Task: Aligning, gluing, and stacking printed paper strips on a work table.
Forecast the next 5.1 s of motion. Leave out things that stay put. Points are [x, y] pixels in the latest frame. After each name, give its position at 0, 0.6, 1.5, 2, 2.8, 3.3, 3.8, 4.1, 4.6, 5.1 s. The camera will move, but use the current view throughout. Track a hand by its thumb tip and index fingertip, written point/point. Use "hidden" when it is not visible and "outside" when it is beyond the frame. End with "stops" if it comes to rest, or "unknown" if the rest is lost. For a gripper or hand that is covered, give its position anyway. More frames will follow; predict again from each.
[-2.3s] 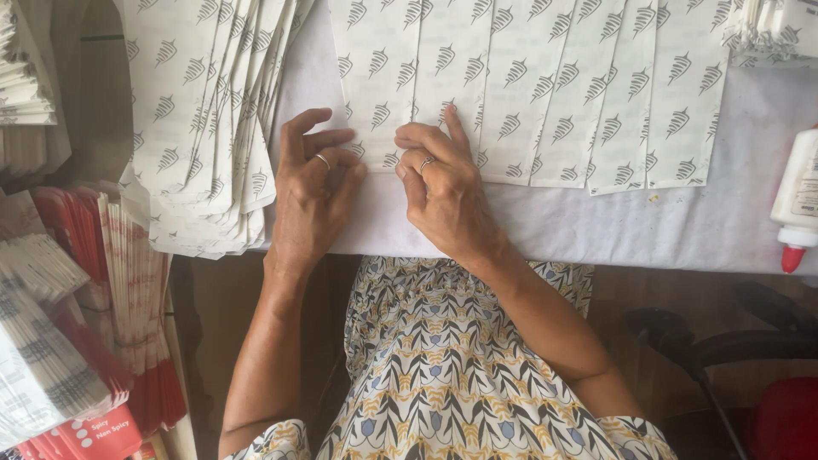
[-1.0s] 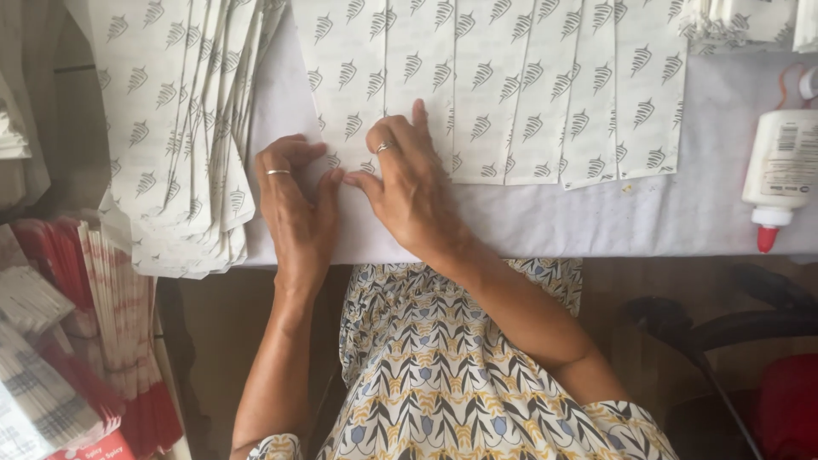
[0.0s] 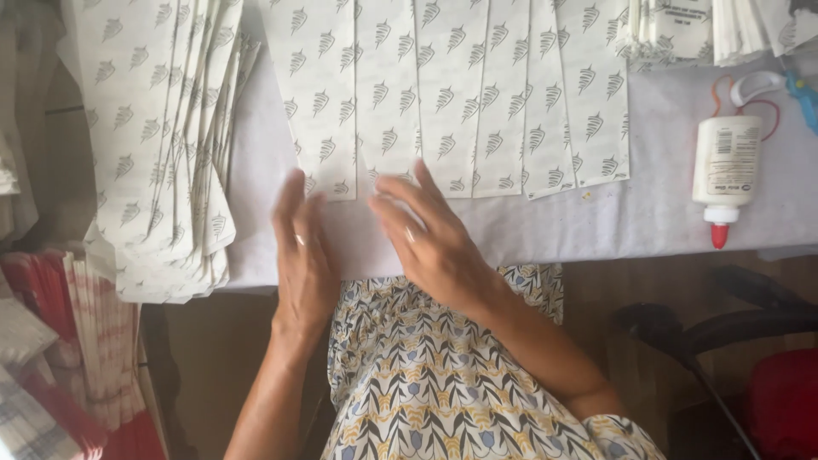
bundle of printed paper strips: [454, 92] [454, 92] [452, 70] [457, 87] [457, 87] [438, 74] [421, 65] [398, 124] [421, 127] [446, 127]
left hand: [329, 218]/[321, 179] [371, 269]/[379, 247] [393, 110]/[331, 63] [437, 207]/[414, 147] [393, 169]/[381, 108] [444, 136]/[405, 88] [431, 128]/[375, 90] [405, 133]/[373, 92] [408, 128]/[388, 87] [435, 138]/[397, 82]
right hand: [383, 222]/[368, 204] [503, 254]/[497, 255] [504, 132]/[559, 77] [512, 233]/[523, 180] [525, 157]/[551, 120] [459, 96]/[520, 43] [467, 110]/[461, 51] [478, 149]/[480, 102] [550, 117]/[550, 112] [561, 121]/[569, 118]

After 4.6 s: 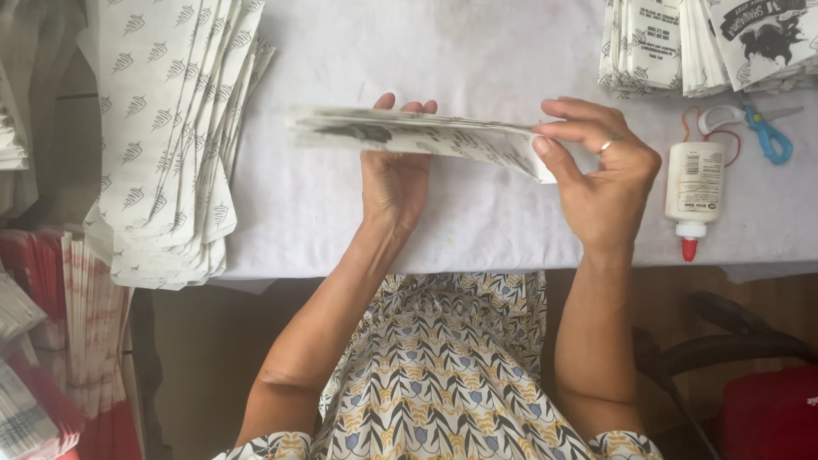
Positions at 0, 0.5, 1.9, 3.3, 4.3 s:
bundle of printed paper strips: [422, 134] [446, 134] [461, 145] [504, 156] [549, 223]
left hand: [408, 136]/[391, 99] [432, 147]/[400, 95] [453, 168]/[422, 107] [417, 155]/[402, 108] [512, 253]/[519, 159]
right hand: [538, 131]/[537, 126] [547, 134]/[554, 132] [535, 185]/[571, 167] [607, 186]/[617, 172] [597, 267]/[668, 237]

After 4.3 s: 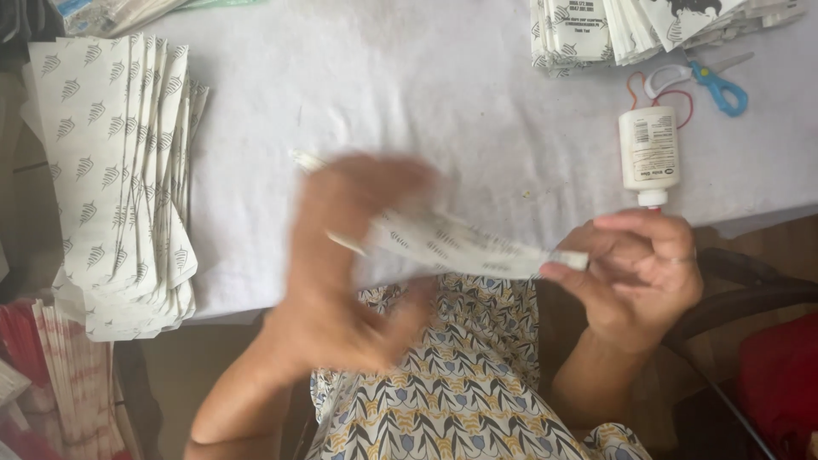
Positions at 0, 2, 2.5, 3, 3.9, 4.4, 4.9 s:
bundle of printed paper strips: [447, 239] hidden outside [670, 15] stops
large pile of leaf-printed paper strips: [118, 181] [118, 181] [118, 176] [203, 180] [202, 189] stops
leaf-printed paper strip: hidden hidden hidden hidden [406, 101] [384, 113] [384, 113]
left hand: [424, 272]/[409, 179] [134, 162]/[100, 209] [149, 211]/[143, 172] [354, 172]/[320, 129] [434, 189]/[436, 157] [477, 216]/[479, 207] [477, 204]/[477, 194]

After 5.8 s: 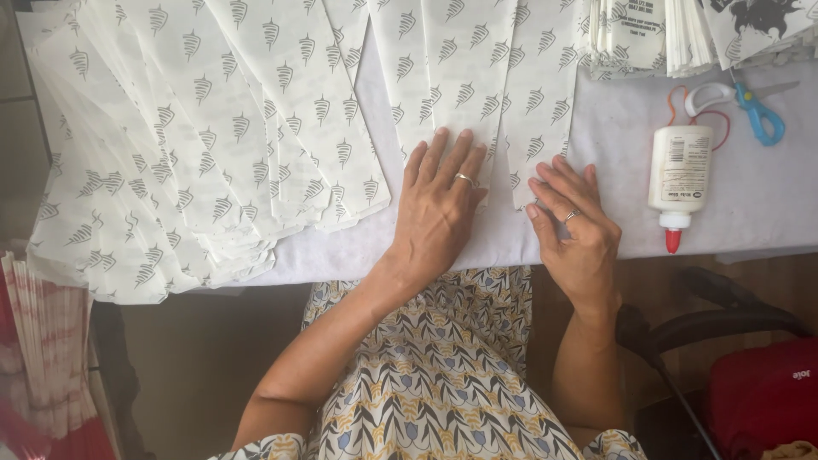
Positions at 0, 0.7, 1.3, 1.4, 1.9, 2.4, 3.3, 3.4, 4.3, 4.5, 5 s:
large pile of leaf-printed paper strips: [204, 151] [204, 151] [204, 151] [204, 151] [204, 151] [204, 151] [204, 151] [204, 151] [182, 155] [186, 154] [169, 155]
leaf-printed paper strip: [465, 89] [497, 96] [490, 101] stops
leaf-printed paper strip: [406, 83] [409, 87] [408, 101] [408, 101] [409, 100] [427, 99] [422, 101] stops
left hand: [475, 187]/[483, 148] [423, 175]/[439, 144] [480, 210]/[476, 205] [481, 205]/[477, 200] [417, 191]/[438, 170] [432, 195]/[442, 169] [426, 199]/[426, 191] [425, 200]/[426, 189] [327, 183]/[333, 163] [359, 183]/[357, 156] [369, 162]/[370, 133]
right hand: [529, 204]/[530, 179] [490, 217]/[489, 192] [491, 207]/[497, 207] [490, 205]/[499, 206] [497, 204]/[492, 188] [497, 206]/[484, 185] [444, 200]/[450, 198] [447, 201]/[451, 197] [492, 195]/[476, 173] [490, 204]/[488, 182] [443, 204]/[437, 180]

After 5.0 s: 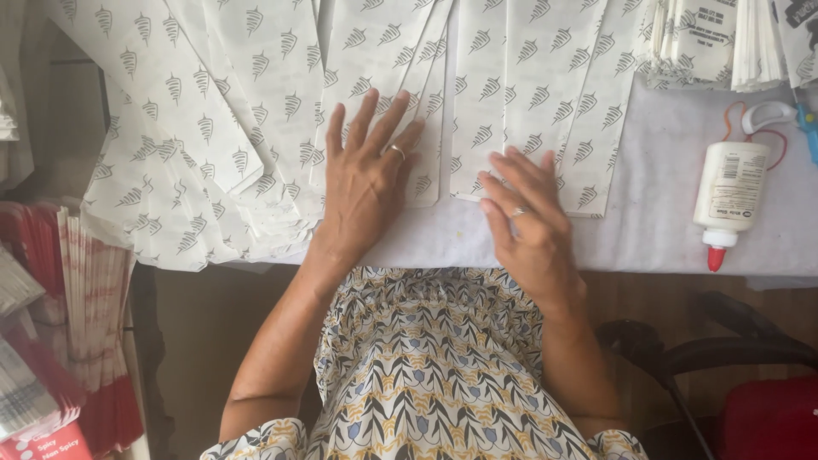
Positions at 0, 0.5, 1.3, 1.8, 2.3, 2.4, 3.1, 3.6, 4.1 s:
large pile of leaf-printed paper strips: [230, 128] [213, 133] [188, 140] stops
leaf-printed paper strip: [426, 109] [410, 103] [419, 93] stops
leaf-printed paper strip: hidden [339, 73] [331, 95] [331, 95] [331, 86] [338, 83] [359, 93] stops
left hand: [415, 152]/[419, 123] [361, 148]/[364, 120] [419, 200]/[416, 177] [416, 189]/[413, 182] [333, 168]/[354, 151] [328, 169]/[353, 145] [359, 187]/[360, 166] [358, 190]/[355, 182] [361, 184]/[353, 172]
right hand: [488, 200]/[484, 176] [465, 195]/[463, 175] [434, 205]/[432, 186] [427, 190]/[434, 189] [436, 190]/[428, 175] [436, 191]/[426, 173] [420, 189]/[403, 167] [372, 193]/[378, 188] [376, 184]/[376, 180]

